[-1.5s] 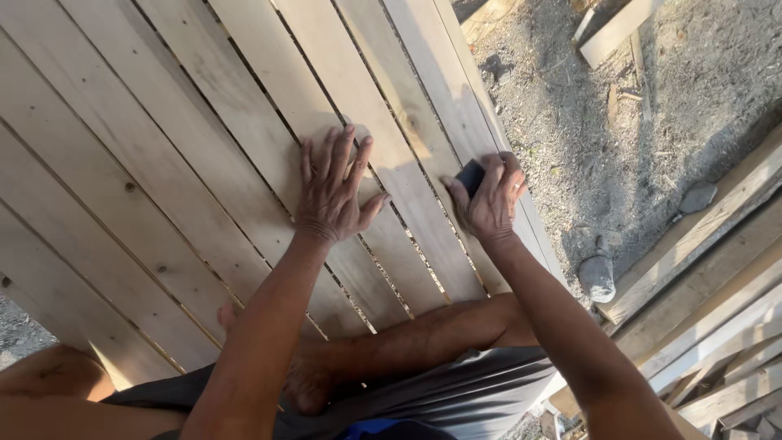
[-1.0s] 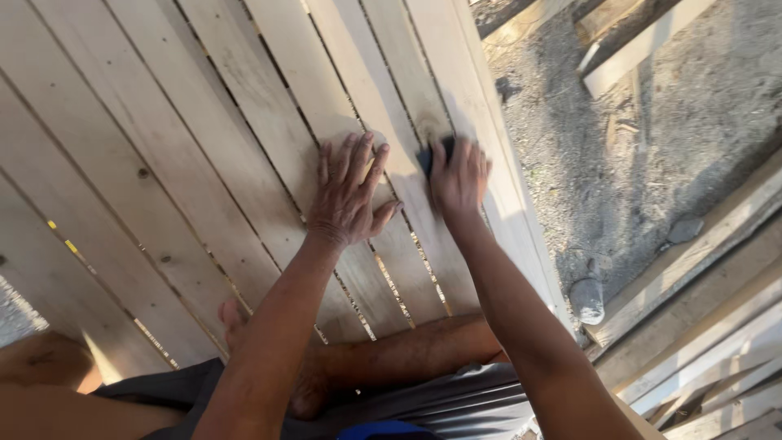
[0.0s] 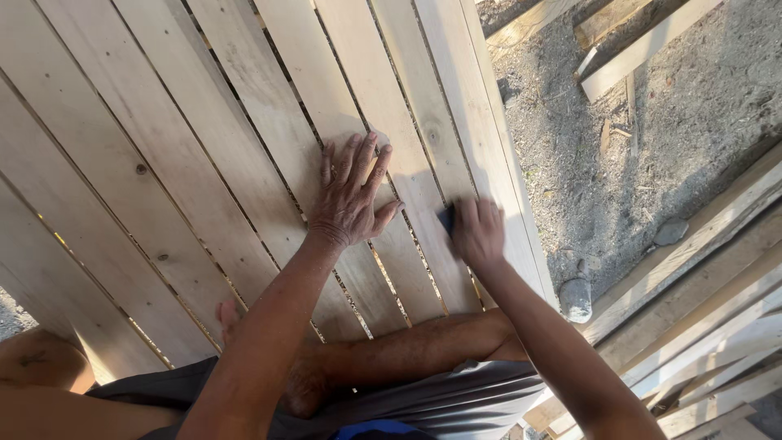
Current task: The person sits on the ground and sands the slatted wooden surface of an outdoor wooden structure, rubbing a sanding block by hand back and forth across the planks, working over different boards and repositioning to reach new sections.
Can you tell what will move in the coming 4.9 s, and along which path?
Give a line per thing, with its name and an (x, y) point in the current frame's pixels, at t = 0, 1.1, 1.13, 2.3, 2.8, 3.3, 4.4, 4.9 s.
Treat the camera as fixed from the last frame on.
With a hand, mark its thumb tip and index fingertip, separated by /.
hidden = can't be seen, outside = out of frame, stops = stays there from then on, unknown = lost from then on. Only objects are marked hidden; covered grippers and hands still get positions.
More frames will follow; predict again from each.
dark sanding block: (453, 221) (413, 62) (411, 61) (470, 132) (486, 185) (454, 76) (449, 37) (463, 165)
right hand: (454, 193)/(453, 190) (408, 14)/(415, 23) (411, 22)/(418, 30) (477, 104)/(474, 100) (489, 157)/(489, 152) (456, 42)/(459, 43) outside (468, 139)/(465, 136)

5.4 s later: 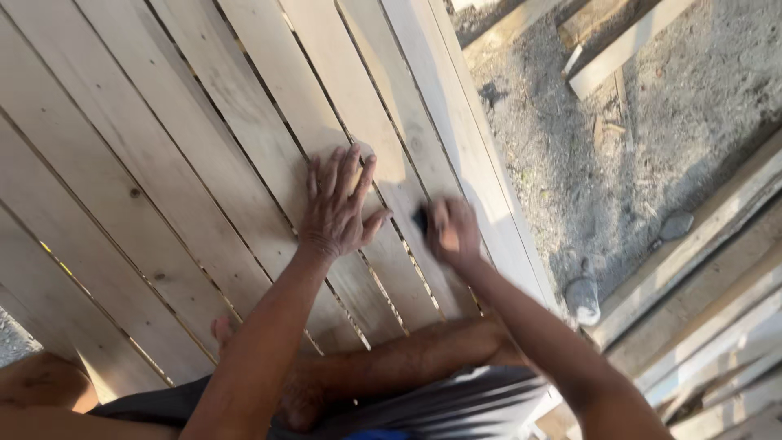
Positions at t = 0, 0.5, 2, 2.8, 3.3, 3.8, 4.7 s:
dark sanding block: (425, 221) (389, 175) (425, 201) (402, 167) (435, 156) (425, 154) (418, 163)
left hand: (387, 211)/(369, 154) (366, 204)/(350, 148) (363, 212)/(352, 153) (363, 207)/(352, 149) stops
right hand: (421, 206)/(420, 195) (386, 164)/(385, 149) (431, 181)/(438, 184) (384, 184)/(410, 163) (429, 168)/(437, 156) (414, 154)/(430, 137) (410, 144)/(412, 139)

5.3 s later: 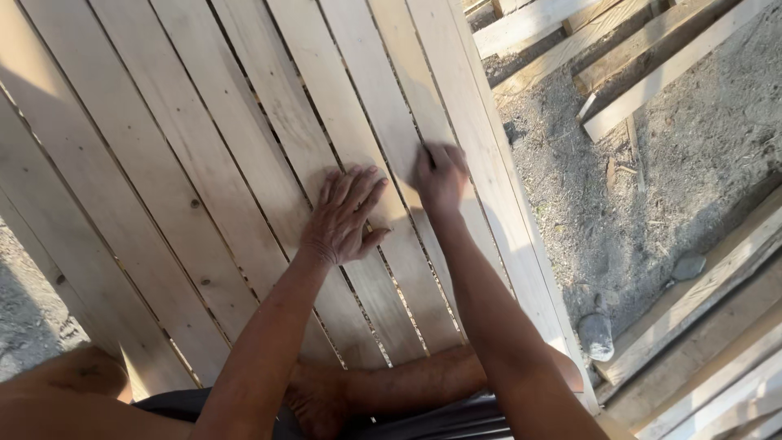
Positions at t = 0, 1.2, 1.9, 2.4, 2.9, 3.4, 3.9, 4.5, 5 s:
dark sanding block: (428, 156) (388, 174) (383, 164) (371, 129) (408, 219) (432, 265) (423, 243) (415, 231) (358, 99)
left hand: (384, 232)/(380, 178) (384, 225)/(370, 170) (385, 226)/(366, 169) (384, 224)/(365, 172) (383, 225)/(367, 169) (385, 223)/(367, 167) (382, 224)/(368, 167) (384, 225)/(368, 169) (382, 218)/(360, 163)
right hand: (422, 150)/(425, 146) (386, 167)/(389, 159) (378, 154)/(379, 148) (363, 113)/(364, 111) (404, 208)/(402, 199) (428, 257)/(427, 251) (418, 234)/(417, 227) (411, 219)/(412, 213) (349, 83)/(353, 90)

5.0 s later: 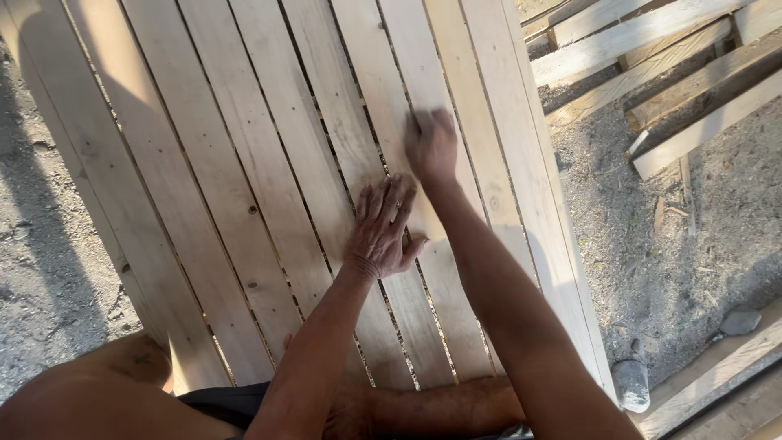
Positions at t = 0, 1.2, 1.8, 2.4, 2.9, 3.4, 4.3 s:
dark sanding block: (415, 125) (472, 264) (468, 234) (483, 198) (474, 152) (485, 219) (494, 221)
right hand: (408, 109)/(412, 116) (469, 257)/(494, 231) (457, 222)/(471, 218) (479, 182)/(493, 181) (475, 133)/(489, 138) (497, 190)/(496, 191) (499, 194)/(501, 190)

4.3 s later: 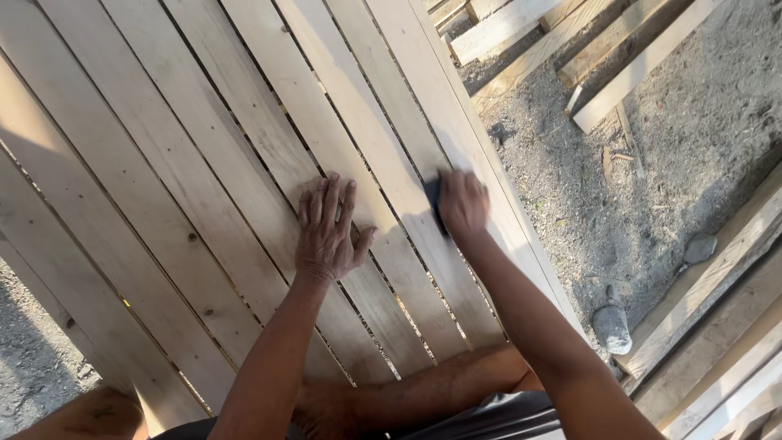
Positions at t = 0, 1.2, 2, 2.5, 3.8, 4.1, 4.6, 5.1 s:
dark sanding block: (440, 199) (453, 210) (402, 158) (433, 147) (371, 252) (359, 223) (406, 275) (423, 288)
left hand: (372, 229)/(350, 180) (374, 227)/(351, 180) (374, 227)/(352, 179) (373, 229)/(350, 182) (332, 242)/(308, 198) stops
right hand: (439, 173)/(441, 168) (452, 176)/(463, 190) (406, 133)/(411, 135) (439, 111)/(446, 121) (371, 229)/(366, 222) (360, 196)/(360, 196) (406, 248)/(406, 240) (417, 264)/(421, 264)

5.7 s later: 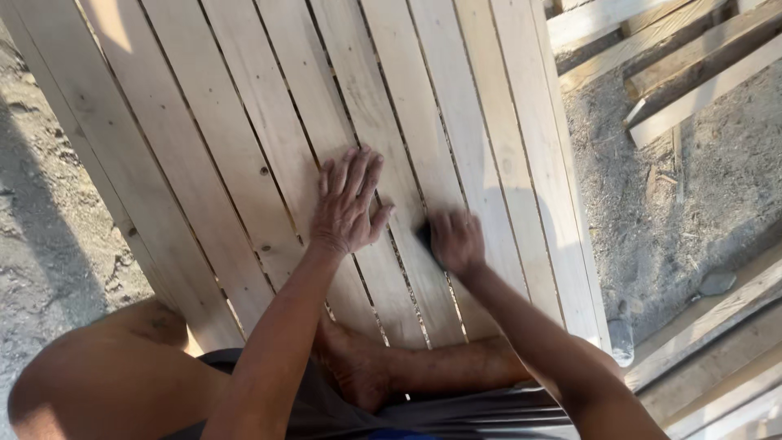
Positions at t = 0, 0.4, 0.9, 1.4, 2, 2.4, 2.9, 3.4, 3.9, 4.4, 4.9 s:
dark sanding block: (429, 237) (387, 116) (422, 96) (425, 212) (420, 239) (417, 112) (399, 177) (416, 243) (407, 275) (381, 192) (371, 170)
left hand: (390, 208)/(377, 158) (390, 208)/(376, 156) (392, 210)/(381, 159) (396, 209)/(382, 159) (394, 208)/(374, 157) (390, 202)/(370, 153) (379, 194)/(367, 152) (375, 188)/(358, 152) (375, 187)/(358, 150) (373, 183)/(357, 147) (424, 175)/(386, 145)
right hand: (432, 219)/(430, 209) (393, 83)/(396, 71) (430, 55)/(435, 64) (428, 186)/(428, 178) (422, 215)/(423, 209) (424, 80)/(422, 77) (405, 152)/(403, 145) (419, 219)/(417, 208) (410, 254)/(411, 247) (387, 157)/(387, 157) (437, 210)/(437, 171)

